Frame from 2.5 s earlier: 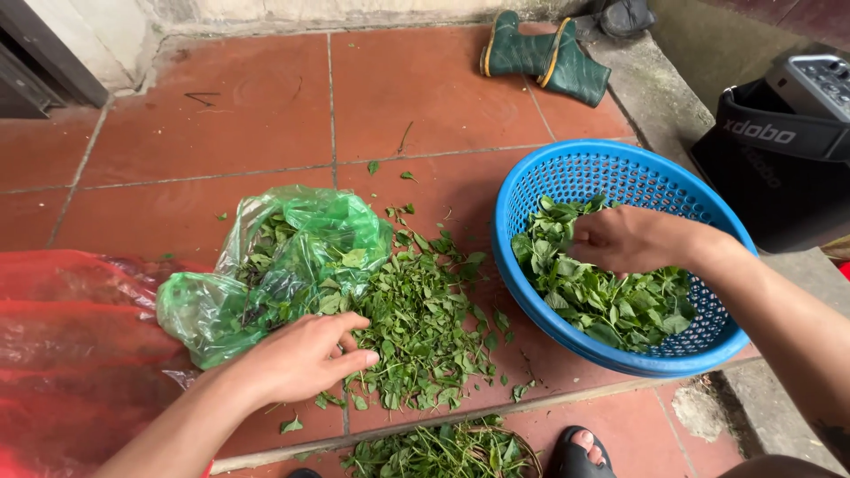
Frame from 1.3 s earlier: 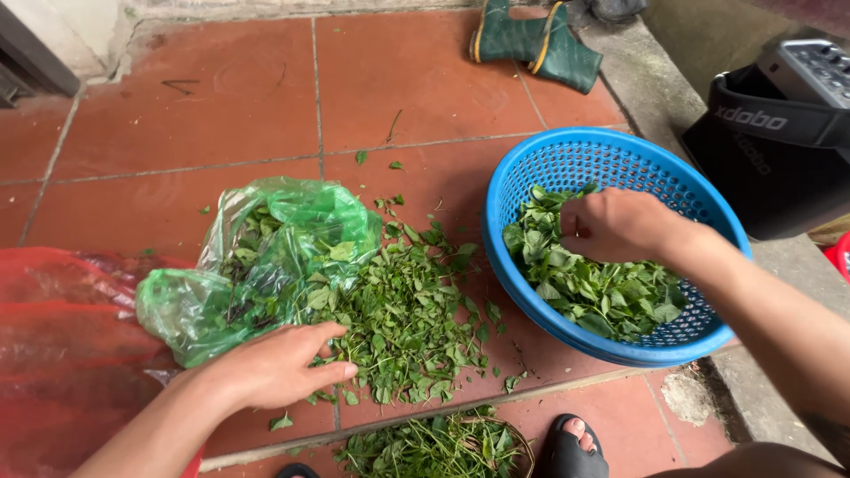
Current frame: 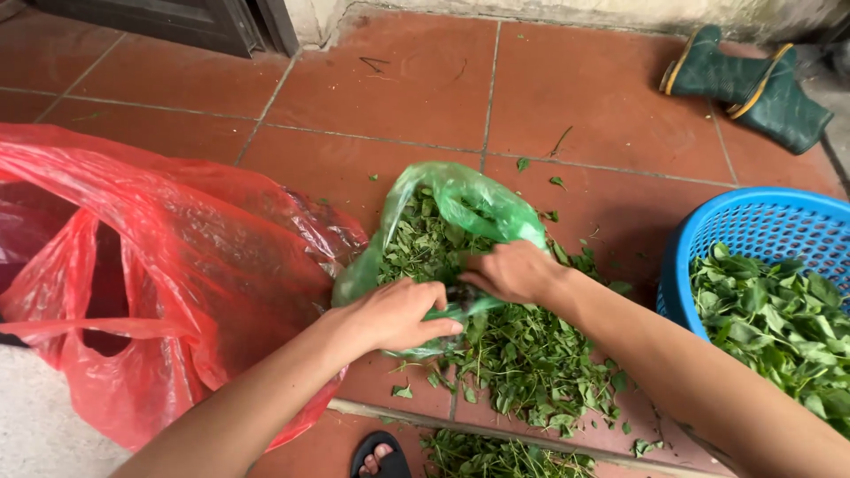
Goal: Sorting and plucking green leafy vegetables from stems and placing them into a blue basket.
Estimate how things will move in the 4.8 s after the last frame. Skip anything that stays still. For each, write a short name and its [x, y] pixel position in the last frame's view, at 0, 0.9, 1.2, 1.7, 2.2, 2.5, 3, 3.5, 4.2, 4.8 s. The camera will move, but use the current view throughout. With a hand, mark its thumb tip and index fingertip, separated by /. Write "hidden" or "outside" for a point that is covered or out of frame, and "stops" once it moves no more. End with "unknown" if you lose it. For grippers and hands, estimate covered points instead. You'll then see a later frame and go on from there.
green plastic bag: [441, 252] [468, 268] [465, 272] [470, 280] [465, 286] [465, 285] [476, 298] stops
heap of loose leafy greens: [425, 246] [438, 261] [437, 261] [445, 269] [456, 290] [477, 302] stops
thin green leafy sprig: hidden hidden hidden hidden hidden hidden [436, 246] [556, 256] [637, 358] hidden
left hand: [456, 321]/[438, 313] [417, 344]/[399, 315] [422, 332]/[408, 303] [468, 298]/[431, 219] [427, 304]/[426, 235] [399, 357]/[418, 297] [420, 320]/[422, 242] [503, 258]/[508, 263] [590, 356]/[591, 372] [418, 288]/[411, 283]
right hand: [471, 274]/[481, 274] [473, 281]/[486, 226] [474, 271]/[479, 210] [461, 288]/[450, 256] [512, 294]/[508, 250] [498, 288]/[493, 252] [455, 260]/[449, 252] [633, 251]/[607, 239] [744, 287]/[751, 279] [693, 312]/[690, 279]

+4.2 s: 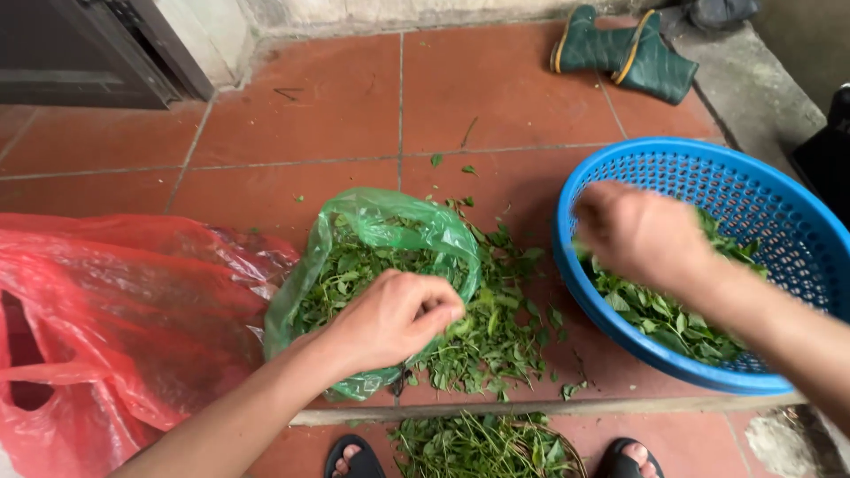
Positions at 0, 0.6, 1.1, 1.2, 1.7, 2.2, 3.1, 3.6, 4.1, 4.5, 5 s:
thin green leafy sprig: hidden hidden hidden hidden [369, 303] [399, 273] [472, 279] [475, 278] [471, 276] [487, 344] hidden
left hand: [447, 313]/[454, 327] [330, 292]/[325, 290] [316, 294]/[323, 306] [317, 280]/[315, 294] [357, 310]/[348, 299] [356, 254]/[358, 257] [427, 276]/[438, 298] [429, 276]/[439, 295] [429, 273]/[441, 292] [450, 336]/[452, 351] [374, 347]/[372, 324]
right hand: [585, 231]/[592, 223] [554, 261]/[549, 234] [541, 279]/[536, 258] [540, 280]/[535, 260] [530, 285]/[524, 269] [525, 286]/[520, 276] [524, 276]/[516, 275] [528, 278]/[521, 282] [518, 291]/[492, 292] [590, 256]/[588, 251] [583, 282]/[586, 245]

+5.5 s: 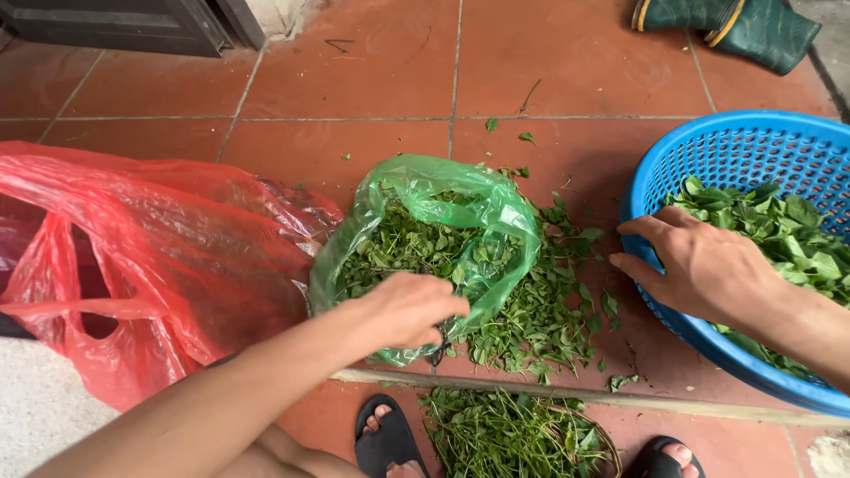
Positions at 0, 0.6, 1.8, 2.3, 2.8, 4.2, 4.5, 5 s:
dark purple herb sprig: [442, 332] [446, 250] [518, 437] stops
left hand: [435, 327]/[453, 308] [433, 229]/[442, 232] [419, 265]/[413, 234] [437, 244]/[436, 241] [526, 260]/[512, 249] [404, 250]/[405, 226] [425, 234]/[432, 231] [429, 216]/[431, 218]
right hand: [626, 264]/[632, 230] [627, 270]/[633, 234] [616, 274]/[621, 236] [590, 283]/[586, 261] [565, 272]/[559, 254] [560, 282]/[554, 265] [546, 304]/[540, 290] [563, 310]/[556, 297]

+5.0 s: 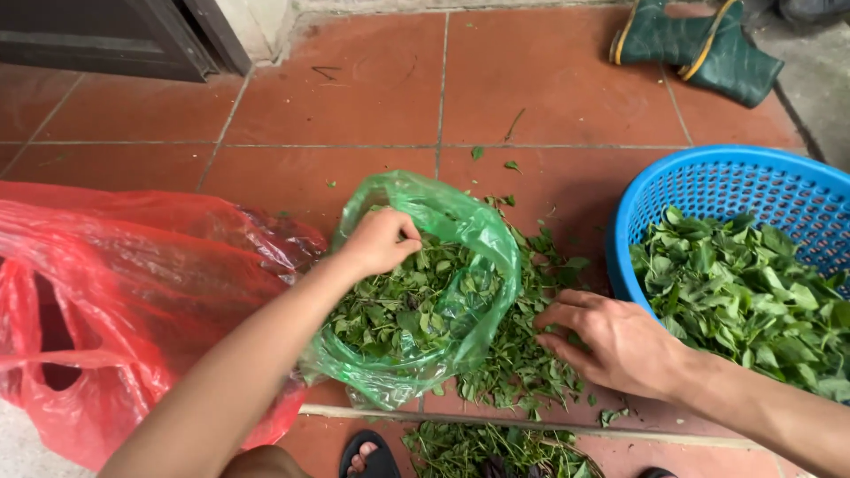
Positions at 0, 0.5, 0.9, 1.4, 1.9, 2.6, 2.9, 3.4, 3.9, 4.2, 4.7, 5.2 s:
short green leafy stem: hidden hidden hidden hidden hidden [399, 250] [404, 259] [422, 276] hidden hidden hidden hidden
left hand: [416, 248]/[418, 250] [468, 300]/[468, 301] [494, 284]/[488, 279] [637, 269]/[635, 238] [363, 309]/[367, 293] [356, 302]/[361, 283] [383, 264]/[392, 253] [391, 278]/[396, 284] [383, 278]/[384, 282] [422, 294]/[425, 290] [442, 318]/[436, 308] [426, 303]/[423, 302]
right hand: [552, 346]/[545, 333] [549, 347]/[545, 337] [577, 354]/[580, 343] [564, 400]/[572, 384] [464, 326]/[457, 313] [416, 254]/[416, 247] [426, 260]/[420, 256] [448, 265]/[433, 253] [451, 306]/[454, 275] [448, 305]/[442, 289] [734, 263]/[786, 247] [644, 241]/[647, 230]

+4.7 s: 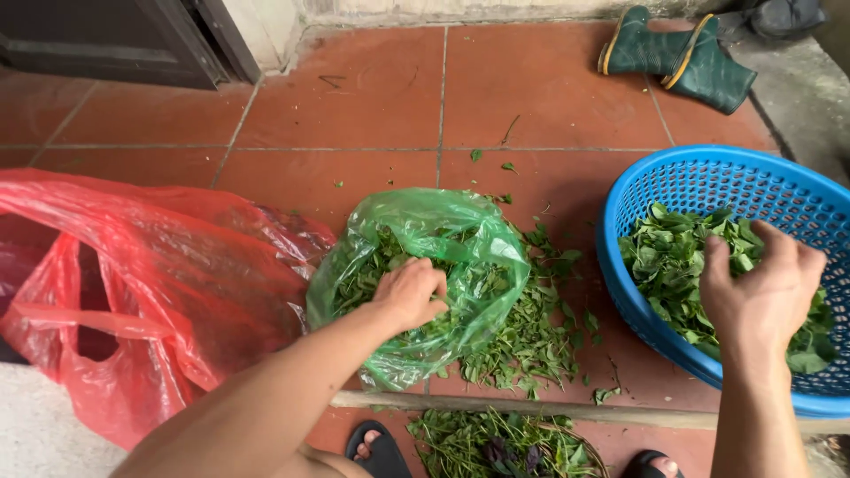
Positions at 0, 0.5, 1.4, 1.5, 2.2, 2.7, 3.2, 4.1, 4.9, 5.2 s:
green plastic bag: [417, 284] [417, 284] [417, 284] [417, 284] [417, 284] [418, 277] [424, 279] [422, 206] [458, 228] [455, 235]
heap of loose leafy greens: [385, 279] [385, 279] [385, 279] [385, 279] [385, 279] [385, 279] [385, 279] [402, 224] [424, 248] [409, 240]
green leaf with stalk: hidden [439, 278] [549, 219] [585, 211] hidden hidden hidden hidden hidden hidden
left hand: [443, 303]/[437, 293] [428, 289]/[425, 287] [450, 258]/[451, 236] [430, 256]/[430, 242] [432, 282]/[428, 272] [743, 256]/[675, 228] [387, 280]/[388, 256] [346, 316]/[341, 196] [350, 228]/[302, 204] [336, 189]/[347, 192]
right hand: [710, 243]/[755, 228] [627, 222]/[630, 212] [602, 245]/[598, 235] [682, 242]/[693, 225] [487, 291]/[483, 276] [467, 313]/[469, 299] [466, 262]/[464, 239] [474, 192]/[495, 131] [491, 259]/[522, 219] [465, 271]/[483, 263]

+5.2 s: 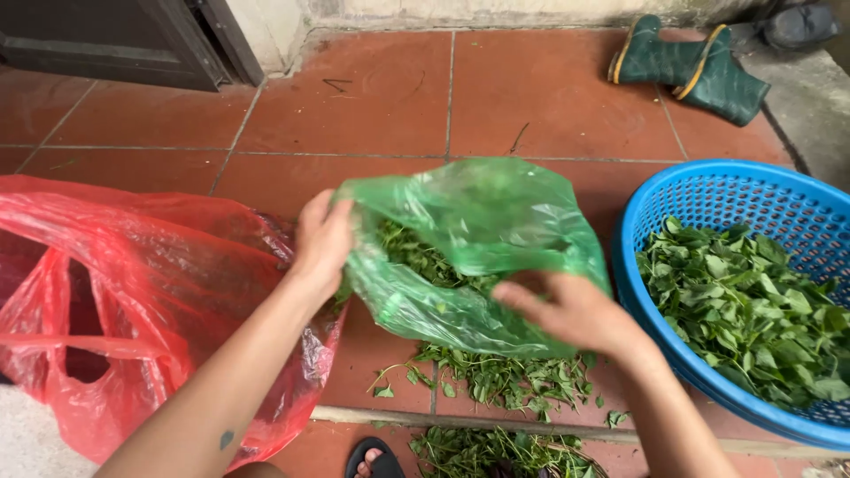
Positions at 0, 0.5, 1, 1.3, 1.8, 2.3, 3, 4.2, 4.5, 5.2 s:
green plastic bag: [475, 252] [509, 246] [514, 250] [533, 247] [580, 233] [591, 214] [524, 287] [400, 174] [391, 210] [391, 210]
heap of loose leafy greens: [432, 259] hidden hidden hidden [485, 310] stops
left hand: [354, 202]/[364, 205] [403, 201]/[395, 217] [415, 200]/[409, 219] [486, 188]/[482, 198] [464, 240]/[444, 193] [446, 145]/[438, 150] [553, 261]/[541, 213] [350, 205]/[340, 213] [424, 280]/[425, 267] [488, 294]/[491, 291]
right hand: [488, 292]/[503, 282] [479, 267]/[460, 249] [593, 221]/[586, 213] [532, 268]/[564, 215] [645, 234]/[623, 205] [714, 195]/[691, 169] [549, 278]/[532, 254] [468, 197]/[485, 185] [525, 308]/[539, 280] [555, 297]/[563, 283]

